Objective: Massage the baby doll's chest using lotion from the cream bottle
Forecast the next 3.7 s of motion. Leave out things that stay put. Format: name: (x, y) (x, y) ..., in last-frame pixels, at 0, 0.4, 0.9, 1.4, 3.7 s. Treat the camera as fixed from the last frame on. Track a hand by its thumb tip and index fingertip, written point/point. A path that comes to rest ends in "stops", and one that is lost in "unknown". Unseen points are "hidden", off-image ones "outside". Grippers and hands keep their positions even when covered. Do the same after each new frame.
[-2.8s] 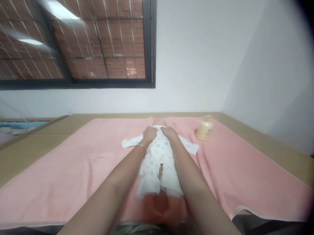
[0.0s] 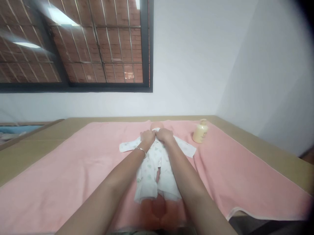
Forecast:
right hand: (156, 131)/(159, 135) (157, 132)/(159, 134) (160, 132)/(161, 133) stops

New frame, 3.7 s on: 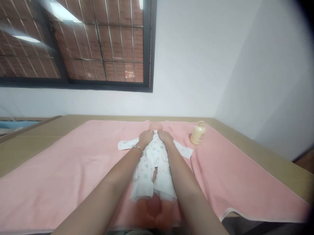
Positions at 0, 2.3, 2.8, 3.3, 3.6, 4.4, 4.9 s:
left hand: (152, 131)/(152, 134) (152, 131)/(152, 134) (151, 132)/(150, 137) (141, 136)/(140, 138) stops

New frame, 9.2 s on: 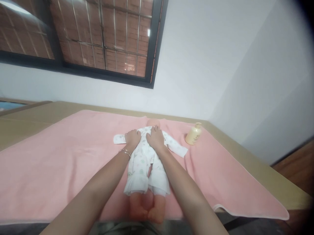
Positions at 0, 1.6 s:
left hand: (138, 132)/(137, 134) (171, 121)/(175, 125)
right hand: (149, 133)/(153, 127) (201, 120)/(206, 111)

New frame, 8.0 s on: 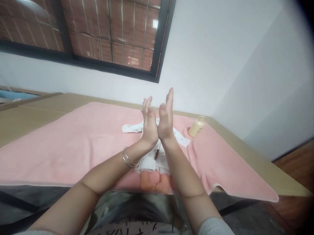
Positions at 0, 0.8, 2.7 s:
right hand: (163, 105)/(177, 87) (164, 105)/(173, 92) (168, 113)/(161, 87)

